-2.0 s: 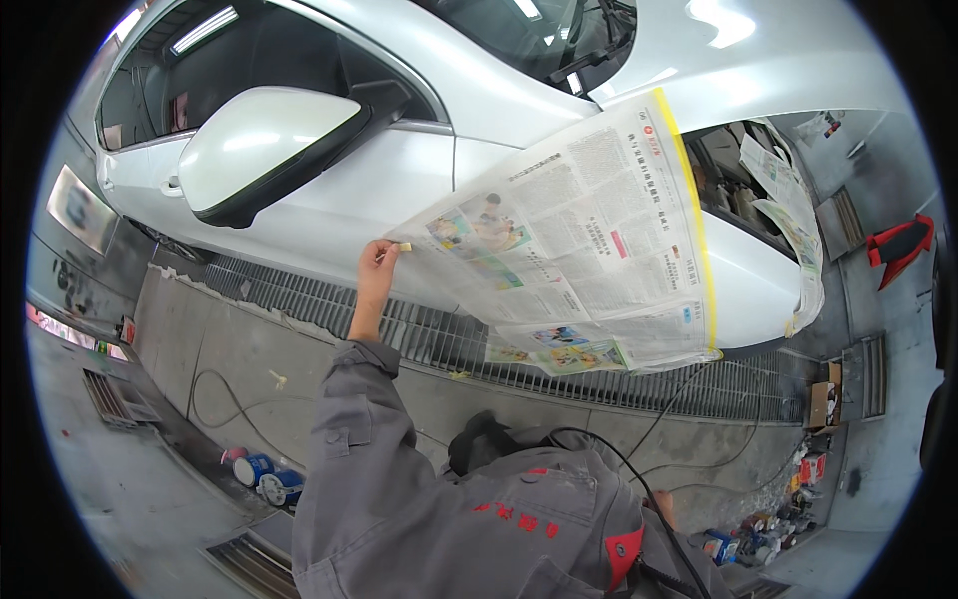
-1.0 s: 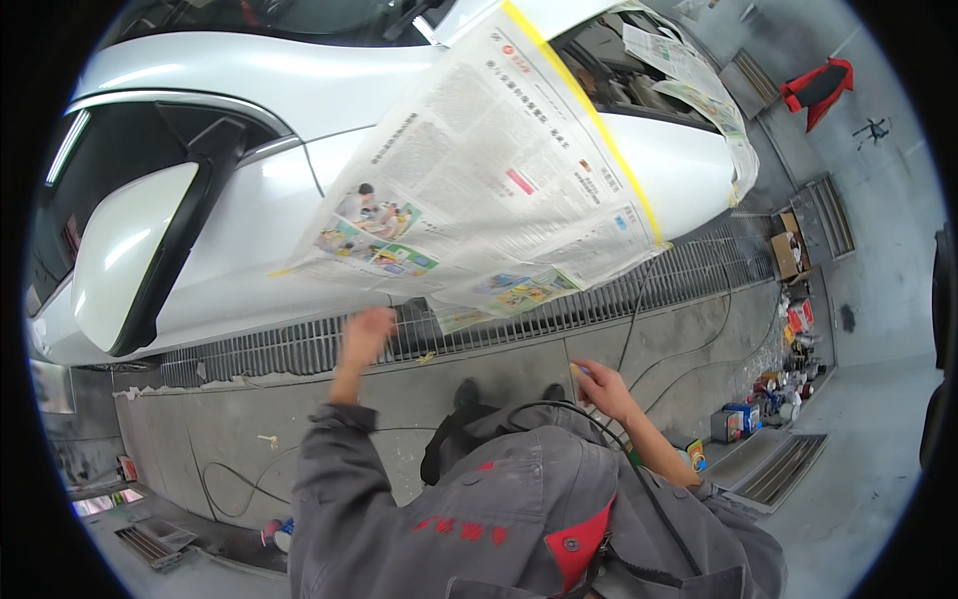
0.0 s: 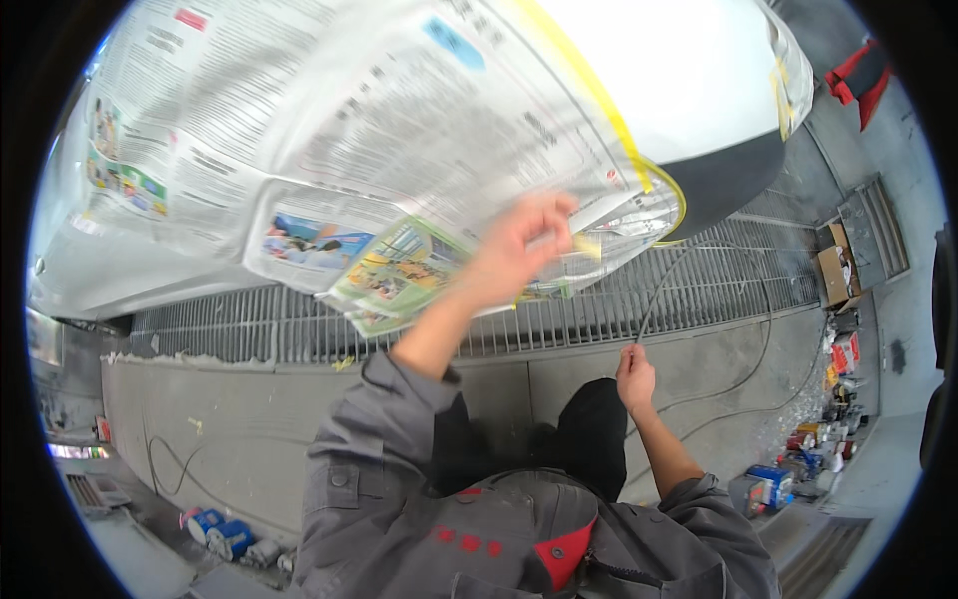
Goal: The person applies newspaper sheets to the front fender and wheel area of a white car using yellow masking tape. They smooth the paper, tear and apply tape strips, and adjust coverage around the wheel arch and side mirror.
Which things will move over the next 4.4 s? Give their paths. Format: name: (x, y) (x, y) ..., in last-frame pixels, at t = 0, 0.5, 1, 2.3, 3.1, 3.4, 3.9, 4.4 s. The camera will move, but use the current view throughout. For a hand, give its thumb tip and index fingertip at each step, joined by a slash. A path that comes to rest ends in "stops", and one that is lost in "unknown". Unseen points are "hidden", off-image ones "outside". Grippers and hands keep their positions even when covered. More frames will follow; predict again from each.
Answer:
yellow masking tape roll: (635, 359) (608, 362) (604, 360) (599, 357) (597, 360) (527, 366) (524, 360) (581, 352)
newspaper sheet with colour photos: (329, 127) (329, 127) (384, 136) (390, 155) (396, 132) (346, 103) stops
left hand: (566, 237)/(563, 237) (384, 265)/(385, 263) (401, 267)/(399, 269) (406, 283)/(403, 286) (409, 262)/(407, 272) (508, 345)/(512, 344) (508, 357)/(505, 355) (218, 241)/(223, 230)
right hand: (626, 352)/(626, 352) (589, 362)/(592, 361) (585, 362)/(588, 361) (581, 360)/(583, 358) (577, 363)/(580, 360) (528, 374)/(523, 354) (529, 358)/(530, 357) (586, 332)/(583, 338)

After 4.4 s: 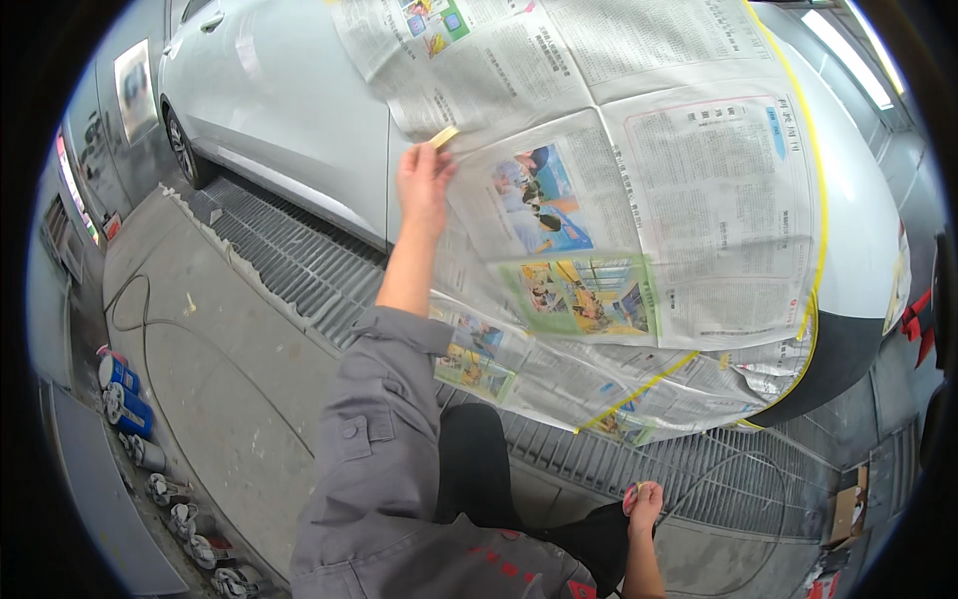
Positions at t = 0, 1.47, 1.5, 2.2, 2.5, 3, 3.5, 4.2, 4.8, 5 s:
yellow masking tape roll: (632, 499) (584, 481) (586, 487) (597, 506) (592, 503) (579, 471) (634, 471) (697, 416) (738, 364) (743, 368)
left hand: (427, 144)/(433, 144) (572, 466)/(572, 460) (577, 465)/(578, 459) (495, 252)/(484, 259) (475, 260)/(467, 273) (574, 459)/(572, 459) (729, 368)/(733, 360) (759, 317)/(754, 317) (759, 313)/(751, 309) (748, 316)/(739, 307)
right hand: (647, 482)/(641, 486) (592, 474)/(590, 470) (600, 471)/(598, 468) (611, 489)/(604, 495) (603, 488)/(597, 491) (578, 475)/(587, 448) (649, 451)/(642, 456) (709, 398)/(699, 403) (762, 325)/(743, 343) (762, 344)/(747, 346)

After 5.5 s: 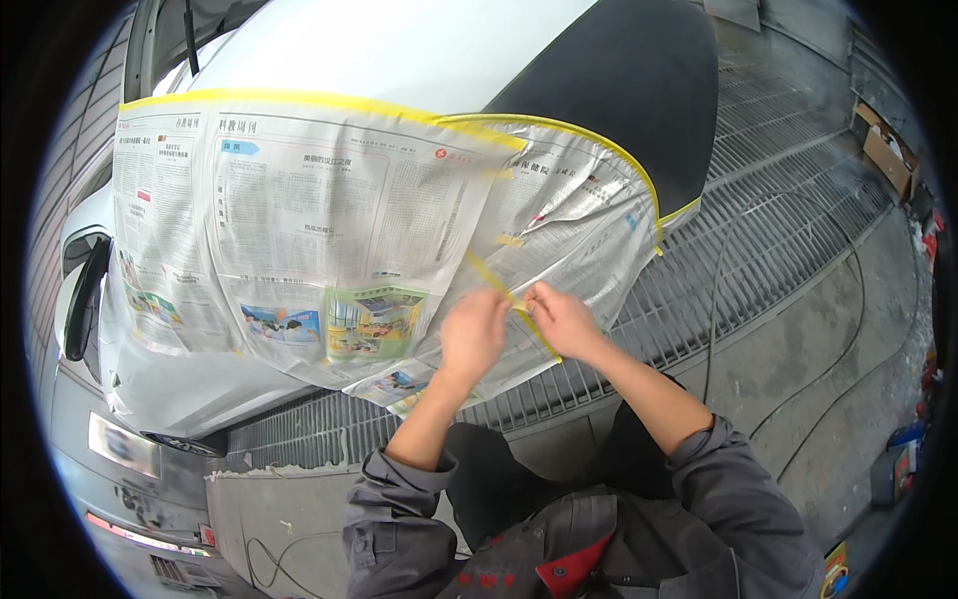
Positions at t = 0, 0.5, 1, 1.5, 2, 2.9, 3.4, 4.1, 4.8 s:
yellow masking tape roll: (530, 307) (520, 308) (506, 266) (512, 351) (505, 345) (484, 357) (528, 346) (460, 340) (464, 364)
left hand: (498, 303)/(496, 302) (454, 241)/(454, 243) (440, 227)/(430, 233) (488, 349)/(485, 348) (433, 285)/(431, 288) (473, 342)/(481, 345) (424, 331)/(420, 331) (427, 320)/(421, 321) (447, 354)/(448, 356)
right hand: (532, 302)/(527, 294) (503, 286)/(508, 297) (489, 237)/(499, 253) (512, 352)/(506, 340) (498, 322)/(500, 331) (475, 351)/(468, 344) (515, 327)/(514, 336) (438, 322)/(453, 334) (452, 352)/(450, 351)

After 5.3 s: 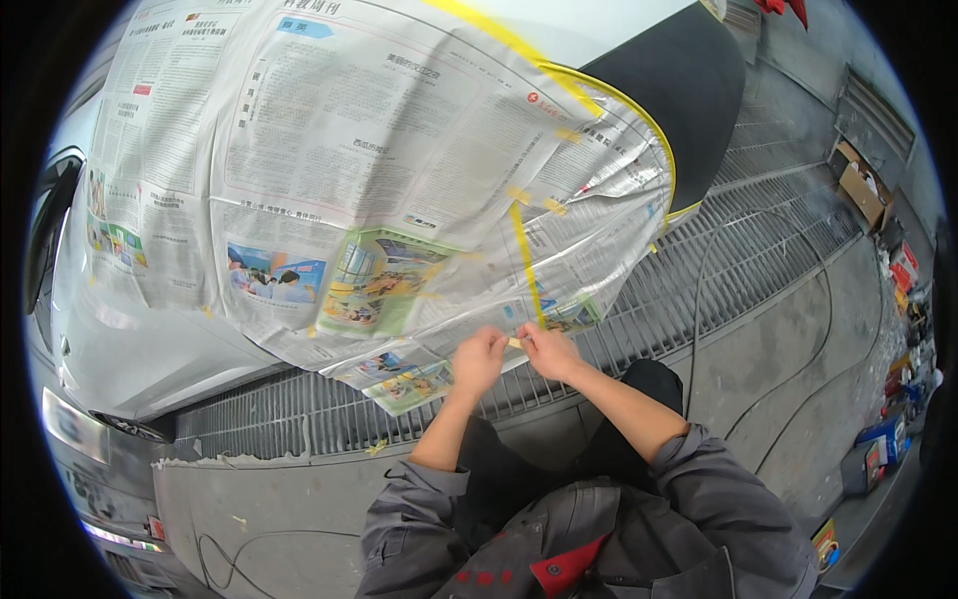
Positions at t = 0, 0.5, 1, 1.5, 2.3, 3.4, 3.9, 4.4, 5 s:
yellow masking tape roll: (525, 343) (516, 293) (509, 259) (548, 424) (673, 357) (745, 468) (708, 508) hidden (902, 238)
left hand: (503, 341)/(498, 340) (482, 225)/(475, 223) (476, 219)/(460, 230) (543, 411)/(545, 419) (357, 342)/(365, 338) (301, 355)/(307, 367) (673, 491)/(703, 497) (915, 363)/(905, 368) (881, 241)/(877, 246)
right hand: (525, 340)/(523, 335) (503, 264)/(505, 278) (495, 225)/(505, 242) (547, 423)/(534, 415) (656, 333)/(657, 344) (721, 461)/(731, 466) (704, 513)/(667, 499) unknown

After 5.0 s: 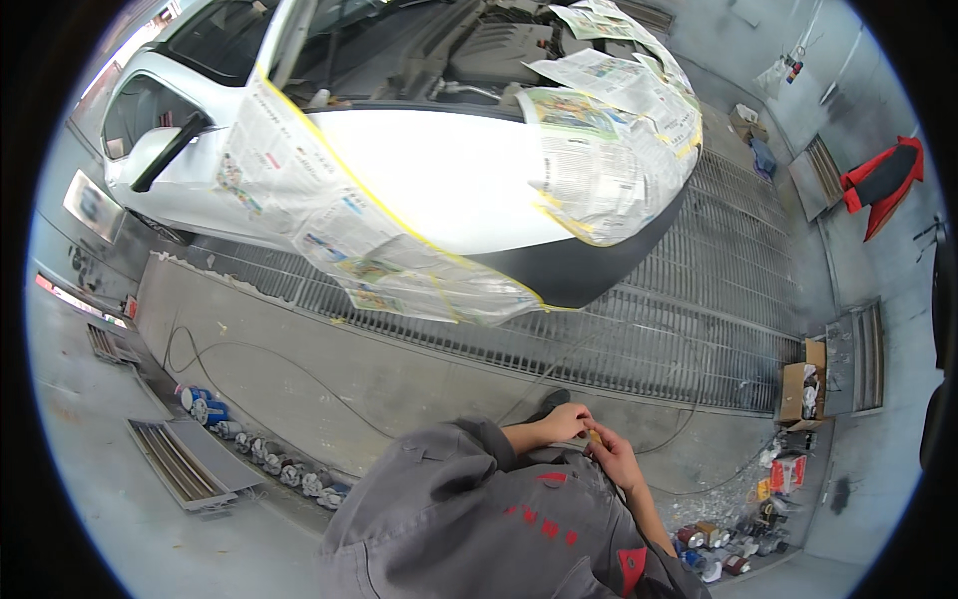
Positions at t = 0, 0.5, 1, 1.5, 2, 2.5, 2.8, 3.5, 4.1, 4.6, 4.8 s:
yellow masking tape roll: (591, 436) (672, 366) (750, 317) (778, 260) (794, 251) hidden hidden hidden hidden hidden hidden
left hand: (588, 424)/(589, 424) (668, 356)/(663, 360) (742, 310)/(740, 315) (764, 258)/(761, 263) (727, 172)/(721, 175) (682, 110)/(678, 115) (659, 97)/(655, 98) (622, 8)/(620, 9) outside outside outside
right hand: (592, 446)/(586, 424) (678, 374)/(671, 375) (763, 320)/(757, 324) (783, 267)/(779, 269) (790, 242)/(787, 245) (745, 138)/(744, 141) (706, 81)/(705, 83) (677, 52)/(677, 55) (672, 54)/(672, 56) (657, 45)/(657, 47) (655, 44)/(655, 46)

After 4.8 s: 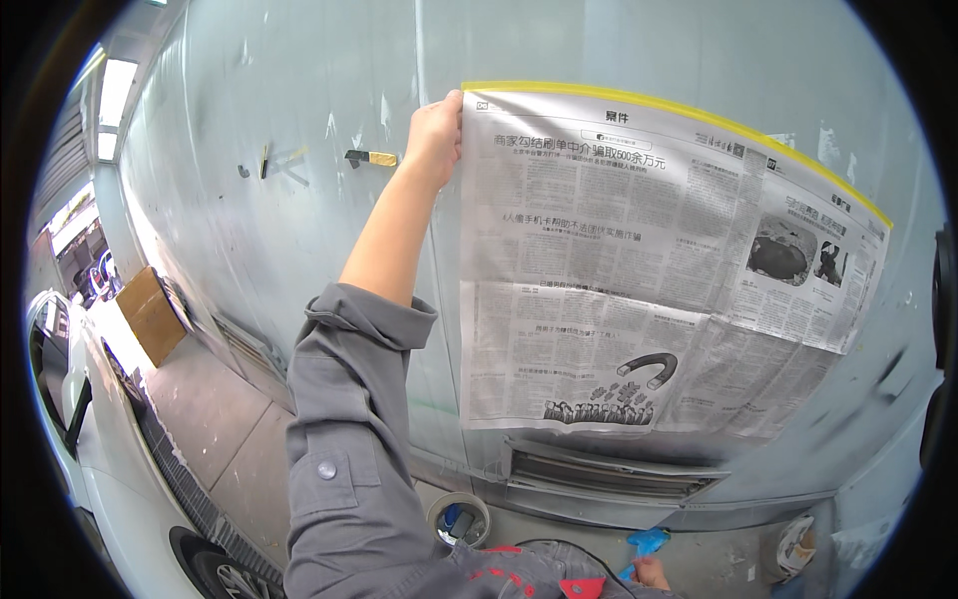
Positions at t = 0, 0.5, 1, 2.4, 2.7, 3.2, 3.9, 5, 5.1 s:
yellow masking tape roll: hidden hidden hidden hidden (794, 379) outside outside outside outside
black-and-white newspaper sheet with magnet cartoon: (651, 270) (663, 275) (733, 285) (640, 511) (596, 588) outside outside outside outside
left hand: (459, 92)/(476, 103) (466, 78)/(460, 93) (454, 74)/(453, 84) unknown
right hand: (632, 561)/(631, 566) (644, 587)/(644, 591) (662, 561)/(656, 564) unknown

